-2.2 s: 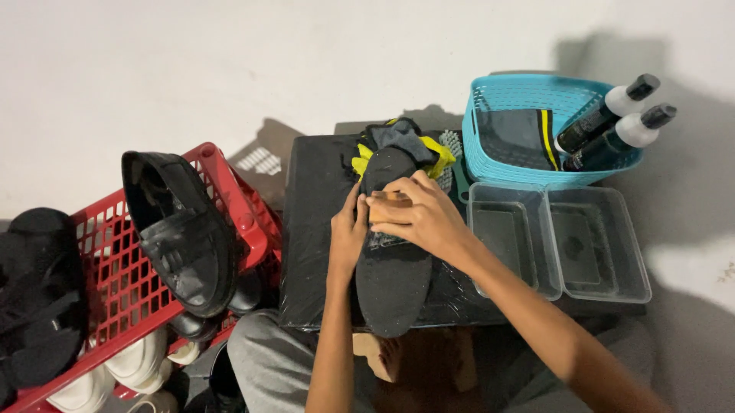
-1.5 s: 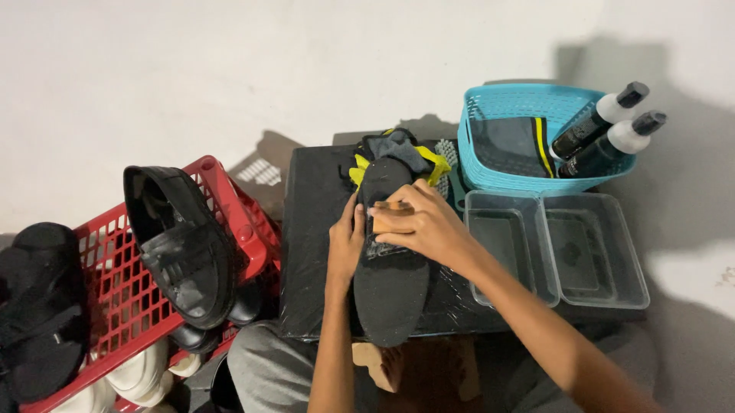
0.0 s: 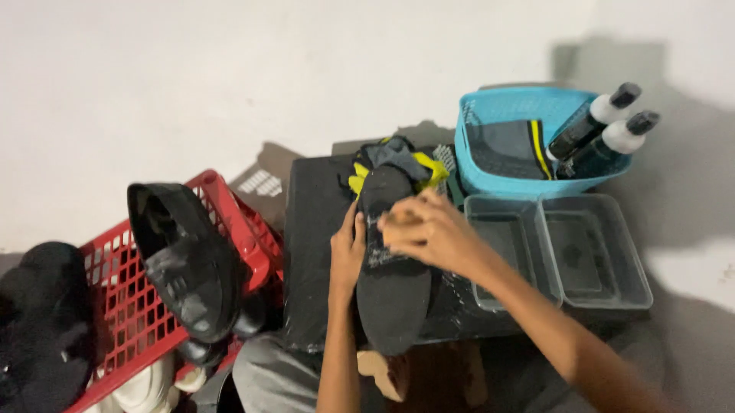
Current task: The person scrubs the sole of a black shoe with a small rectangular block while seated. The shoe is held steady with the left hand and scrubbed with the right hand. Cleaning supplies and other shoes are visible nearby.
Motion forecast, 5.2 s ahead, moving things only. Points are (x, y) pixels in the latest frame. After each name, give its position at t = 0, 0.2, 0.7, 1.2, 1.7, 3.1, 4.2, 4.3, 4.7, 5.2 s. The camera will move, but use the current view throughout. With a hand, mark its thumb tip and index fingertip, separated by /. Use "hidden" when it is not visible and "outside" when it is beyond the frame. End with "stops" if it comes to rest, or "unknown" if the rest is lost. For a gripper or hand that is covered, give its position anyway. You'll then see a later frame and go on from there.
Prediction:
small wooden block brush: (402, 228) (406, 229) (402, 235) (397, 224) (393, 223) (377, 240) (375, 241) (377, 240) (381, 231) (382, 239)
right hand: (390, 251)/(391, 235) (398, 252)/(396, 237) (396, 257)/(392, 242) (387, 245)/(390, 231) (381, 255)/(382, 241) (368, 250)/(368, 238) (372, 260)/(372, 247) (374, 258)/(375, 244) (367, 251)/(372, 235) (373, 261)/(368, 248)

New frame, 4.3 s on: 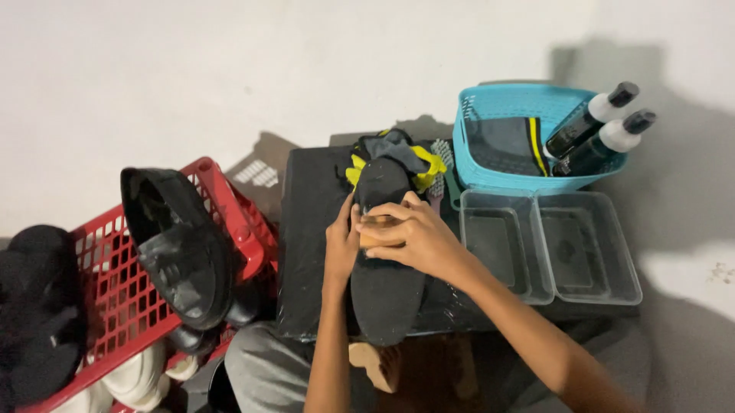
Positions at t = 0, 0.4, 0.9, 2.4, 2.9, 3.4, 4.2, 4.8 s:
small wooden block brush: (378, 233) (383, 224) (384, 232) (415, 214) (407, 218) (400, 224) (393, 232) (398, 227)
right hand: (375, 251)/(376, 237) (368, 244)/(373, 228) (374, 253)/(369, 240) (399, 234)/(403, 224) (401, 239)/(396, 227) (390, 236)/(389, 224) (388, 241)/(380, 222) (392, 249)/(383, 233)

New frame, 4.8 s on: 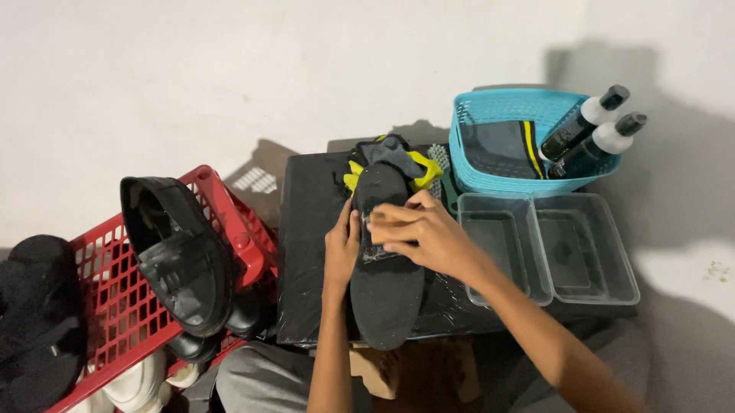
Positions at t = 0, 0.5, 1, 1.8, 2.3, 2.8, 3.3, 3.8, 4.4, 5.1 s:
small wooden block brush: (389, 227) (398, 217) (411, 218) (413, 227) (412, 214) (408, 217) (402, 223) (403, 217) (387, 224) (398, 222)
right hand: (384, 249)/(375, 233) (389, 229)/(385, 208) (409, 236)/(393, 219) (413, 247)/(394, 229) (410, 230)/(404, 219) (404, 236)/(392, 223) (397, 243)/(387, 230) (400, 235)/(387, 221) (381, 241)/(373, 227) (395, 238)/(378, 220)

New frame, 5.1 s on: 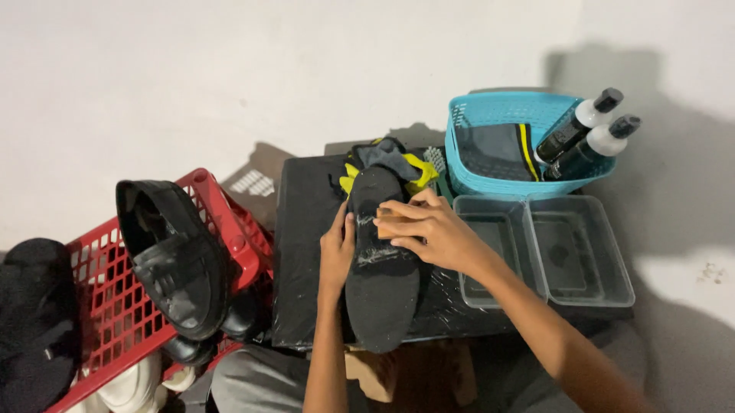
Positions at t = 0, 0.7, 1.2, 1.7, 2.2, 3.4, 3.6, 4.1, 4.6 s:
small wooden block brush: (396, 224) (378, 235) (375, 228) (371, 238) (376, 225) (374, 225) (373, 236) (375, 224) (375, 235)
right hand: (393, 240)/(376, 222) (375, 254)/(362, 239) (362, 237)/(357, 221) (361, 249)/(356, 231) (358, 252)/(354, 232) (366, 257)/(357, 236) (370, 252)/(363, 235) (368, 244)/(366, 233) (370, 245)/(365, 237)

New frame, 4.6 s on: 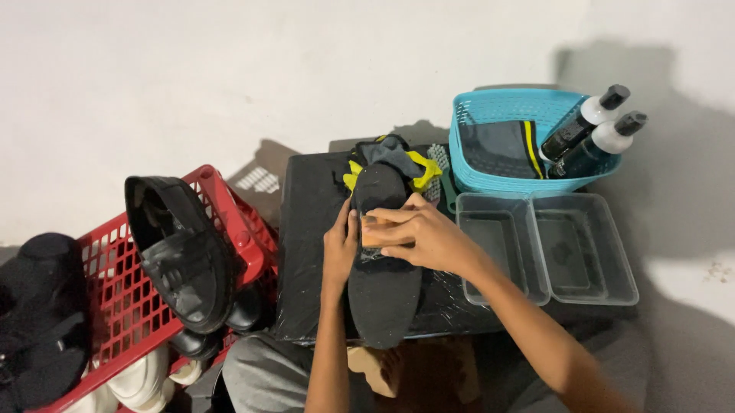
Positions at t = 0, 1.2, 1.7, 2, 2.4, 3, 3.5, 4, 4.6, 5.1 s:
small wooden block brush: (380, 232) (380, 230) (382, 223) (379, 227) (379, 231) (375, 233) (381, 224) (376, 239) (377, 236) (375, 249)
right hand: (375, 242)/(370, 233) (367, 242)/(370, 224) (365, 245)/(369, 229) (370, 245)/(374, 231) (377, 250)/(365, 227) (366, 249)/(361, 235) (371, 247)/(368, 235) (373, 258)/(371, 249) (381, 259)/(364, 241) (384, 261)/(369, 244)

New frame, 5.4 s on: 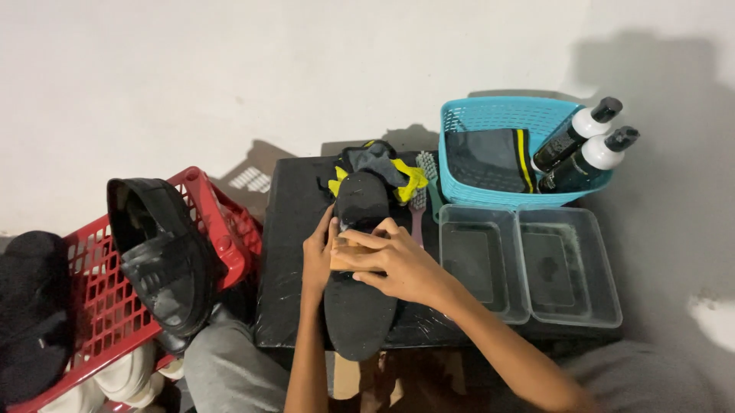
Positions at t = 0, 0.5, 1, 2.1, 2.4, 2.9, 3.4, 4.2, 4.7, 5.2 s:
small wooden block brush: (350, 255) (347, 248) (351, 242) (351, 232) (355, 233) (357, 240) (358, 228) (355, 240) (359, 232) (356, 240)
right hand: (357, 268)/(345, 250) (351, 257)/(346, 240) (351, 266)/(338, 247) (343, 239)/(344, 225) (344, 248)/(343, 231) (358, 266)/(344, 238) (355, 234)/(355, 205) (353, 256)/(343, 237) (351, 250)/(345, 238) (350, 240)/(346, 226)

